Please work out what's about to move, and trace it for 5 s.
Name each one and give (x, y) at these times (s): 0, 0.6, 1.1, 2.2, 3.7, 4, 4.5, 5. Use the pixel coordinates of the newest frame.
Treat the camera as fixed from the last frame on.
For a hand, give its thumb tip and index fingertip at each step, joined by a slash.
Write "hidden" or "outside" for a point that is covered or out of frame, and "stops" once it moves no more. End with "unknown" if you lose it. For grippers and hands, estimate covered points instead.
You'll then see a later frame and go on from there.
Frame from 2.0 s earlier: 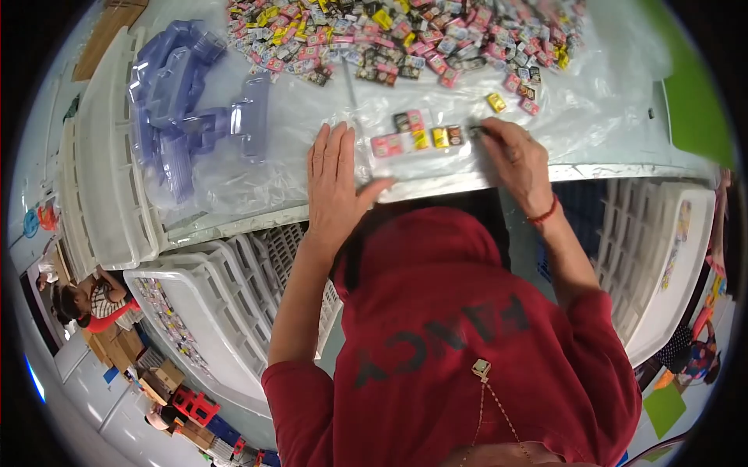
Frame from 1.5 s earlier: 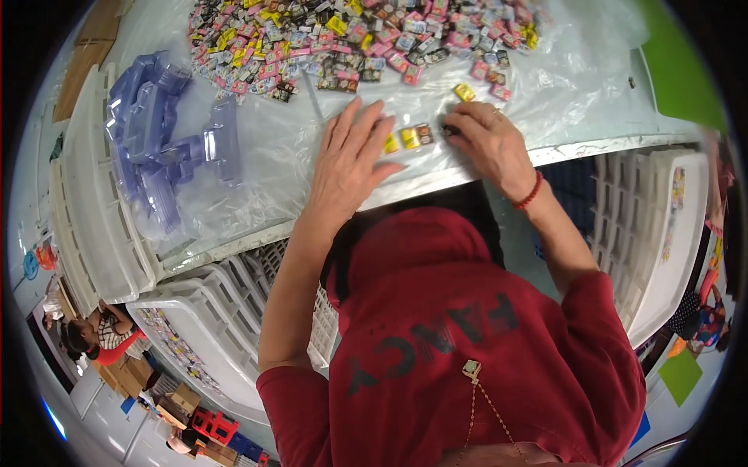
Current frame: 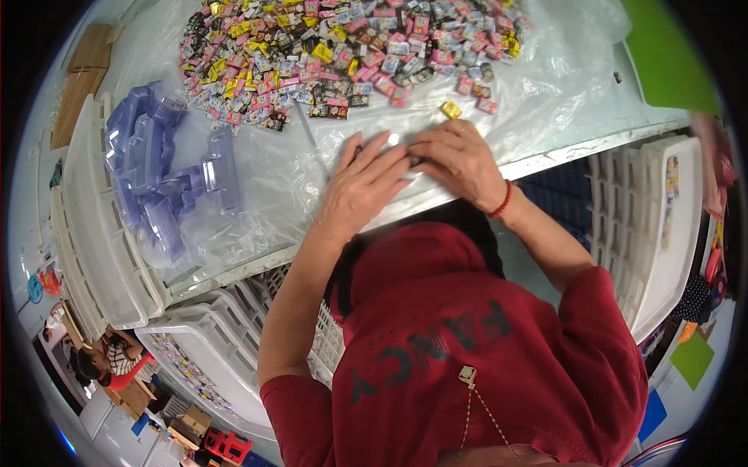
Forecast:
left hand: (402, 183)/(403, 164) (402, 184)/(403, 164) (399, 183)/(402, 165) (391, 187)/(358, 143) (392, 187)/(381, 145) (392, 186)/(372, 138) (390, 183)/(373, 134) (394, 183)/(365, 137)
right hand: (422, 169)/(416, 148) (424, 164)/(415, 150) (418, 194)/(412, 160) (387, 148)/(386, 140) (398, 140)/(400, 134) (387, 148)/(394, 144) (400, 152)/(390, 133) (414, 154)/(403, 130)

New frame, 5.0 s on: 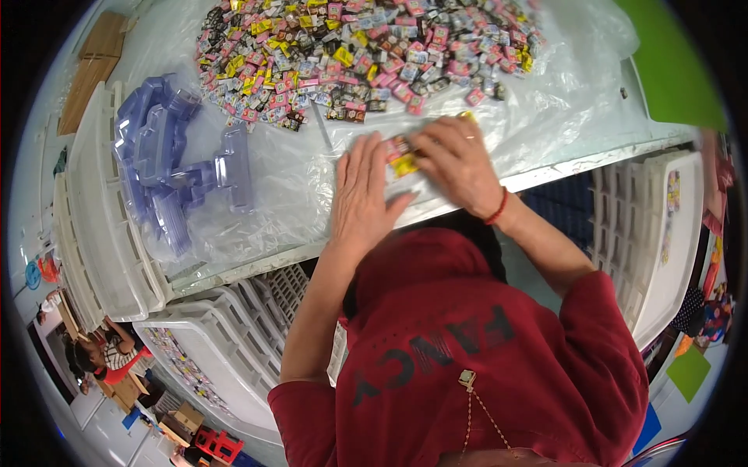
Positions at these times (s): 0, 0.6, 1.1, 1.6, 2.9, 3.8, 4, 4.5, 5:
clear blister tray of colorful erasers: (402, 162) (401, 165) (394, 162) (396, 171) (360, 176) (214, 391) (231, 409) (236, 403) (240, 401)
left hand: (405, 188)/(380, 142) (355, 178)/(350, 168) (360, 182)/(351, 158) (361, 187)/(351, 162) (317, 207)/(307, 184) (227, 406)/(226, 402) (240, 421)/(241, 419) (242, 418)/(246, 417) (245, 410)/(251, 418)
right hand: (426, 161)/(418, 137) (443, 150)/(435, 136) (440, 148)/(432, 140) (421, 172)/(417, 140) (354, 165)/(354, 160) (271, 216)/(268, 212) (281, 200)/(281, 195) (287, 188)/(291, 184) (288, 191)/(292, 189)

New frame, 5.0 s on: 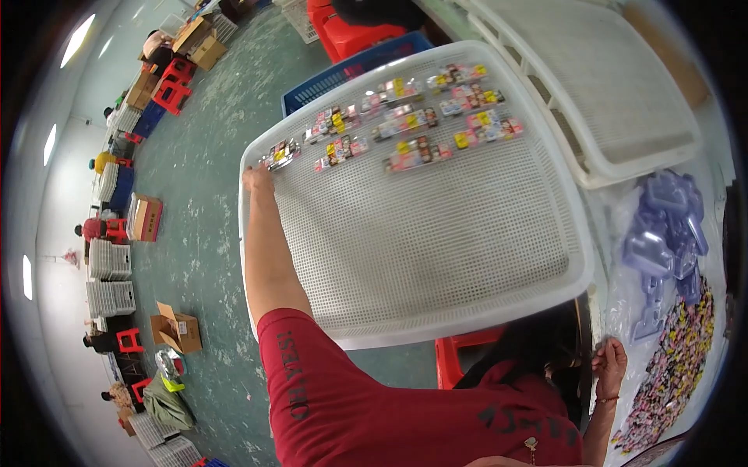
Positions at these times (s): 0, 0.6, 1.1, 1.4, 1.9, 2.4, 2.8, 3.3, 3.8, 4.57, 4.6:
clear blister tray of colorful erasers: (279, 154) (335, 141) (335, 141) (335, 141) (335, 141) (335, 141) (335, 141) (335, 141) hidden hidden hidden
clear blister tray: hidden hidden hidden hidden (647, 311) (647, 317) (647, 311) (651, 316) (602, 416) hidden hidden
left hand: (265, 162)/(250, 166) (385, 99)/(369, 80) (630, 339)/(637, 329) (630, 331)/(629, 324) (639, 325)/(635, 314) (638, 331)/(635, 325) (635, 318)/(633, 313) (651, 311)/(646, 309) (613, 408)/(617, 411) (606, 426)/(616, 426) (606, 428)/(615, 427)
right hand: (610, 343)/(607, 341) (598, 360)/(595, 352) (581, 400)/(582, 391) (584, 408)/(584, 399) (582, 405)/(584, 396) (584, 405)/(585, 397) (592, 405)/(591, 397) (634, 329)/(652, 316) (577, 424)/(575, 420) (605, 438)/(612, 436) (605, 439)/(612, 438)

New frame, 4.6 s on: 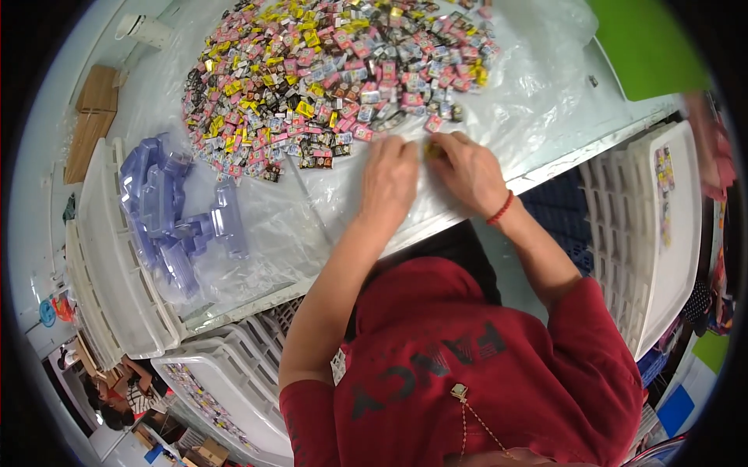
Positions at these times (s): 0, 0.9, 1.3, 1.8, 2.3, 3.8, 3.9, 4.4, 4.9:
small yellow eraser: (432, 151) hidden hidden (343, 209) (360, 223) (357, 200) stops
stack of bluish blister trays: (228, 218) (228, 218) (228, 218) (228, 218) (228, 218) (228, 218) (226, 210) (273, 226) (271, 230)
left hand: (413, 161)/(411, 143) (434, 169)/(435, 146) (441, 154)/(438, 150) (347, 217)/(341, 208) (363, 231)/(359, 220) (265, 218)/(249, 212) (248, 225)/(236, 222) (280, 251)/(269, 239) (371, 216)/(344, 180)
right hand: (435, 155)/(436, 134) (439, 131)/(436, 121) (441, 123)/(436, 111) (374, 204)/(363, 193) (379, 197)/(367, 186) (382, 208)/(367, 186) (382, 210)/(366, 187) (389, 206)/(371, 184) (383, 197)/(375, 186)

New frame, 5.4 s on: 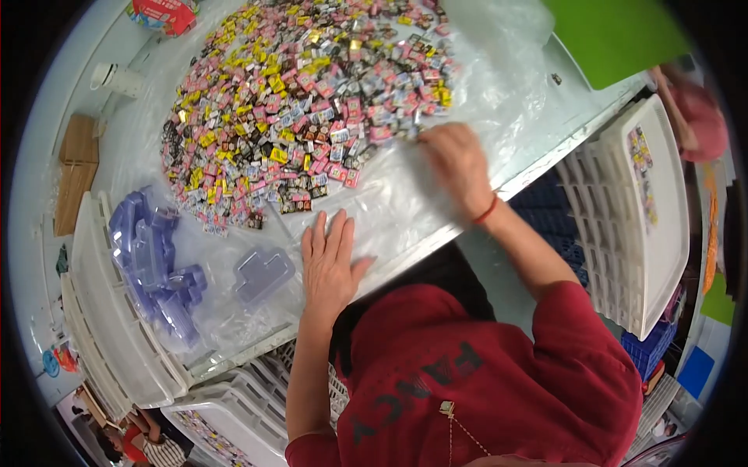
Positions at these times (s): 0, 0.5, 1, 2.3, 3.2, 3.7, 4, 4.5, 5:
clear blister tray: hidden hidden hidden (350, 231) (365, 220) (355, 224) (350, 229) stops
small pale blue eraser: hidden hidden hidden (398, 194) (365, 219) hidden hidden hidden (355, 226)
left hand: (368, 258)/(347, 222) (376, 210)/(378, 193) (409, 150)/(412, 136) (317, 220)/(308, 202) (360, 233)/(356, 227) (315, 226)/(311, 216) (296, 205)/(290, 195) (295, 215)/(283, 202) (282, 216)/(269, 207)
right hand: (429, 154)/(423, 139) (453, 106)/(455, 97) (437, 153)/(429, 134) (403, 200)/(396, 185) (378, 226)/(372, 217) (361, 220)/(349, 208) (306, 196)/(303, 189) (316, 207)/(305, 200) (353, 173)/(342, 156)

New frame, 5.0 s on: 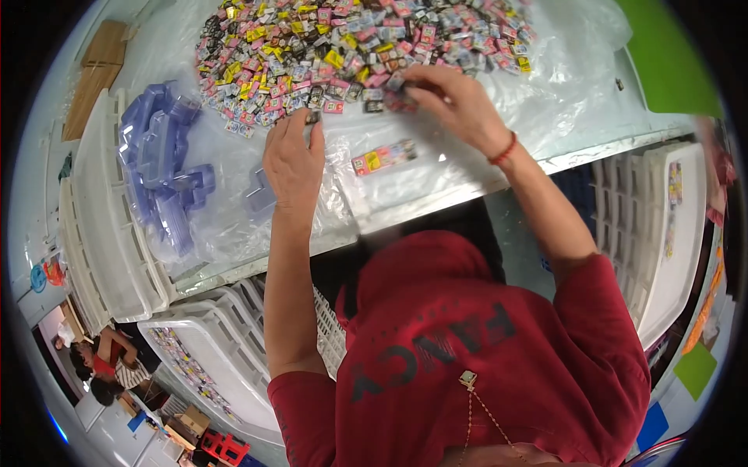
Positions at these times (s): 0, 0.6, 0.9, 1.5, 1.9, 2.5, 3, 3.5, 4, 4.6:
clear blister tray: (387, 155) (387, 155) (387, 155) (405, 155) (418, 156) (418, 153) (420, 152) (402, 157) stops
small black eraser: (312, 117) (305, 127) (408, 147) hidden hidden hidden hidden (408, 151) (408, 151) hidden
small dark brown eraser: (396, 83) (460, 127) (465, 132) (452, 143) (435, 150) (427, 146) (425, 145) (421, 147) (421, 147) hidden
left hand: (317, 128)/(306, 115) (313, 134)/(302, 117) (409, 158)/(405, 140) (423, 161)/(424, 146) (416, 160)/(416, 149) (411, 160)/(413, 153) (410, 160)/(410, 152) (393, 111)/(391, 96) (369, 128)/(366, 116) (386, 109)/(378, 106)
right hand: (409, 98)/(402, 79) (460, 143)/(452, 118) (463, 147)/(453, 121) (449, 154)/(446, 127) (432, 160)/(434, 142) (439, 159)/(435, 147) (438, 161)/(434, 147) (418, 112)/(409, 98) (375, 82)/(371, 73) (389, 57)/(385, 46)

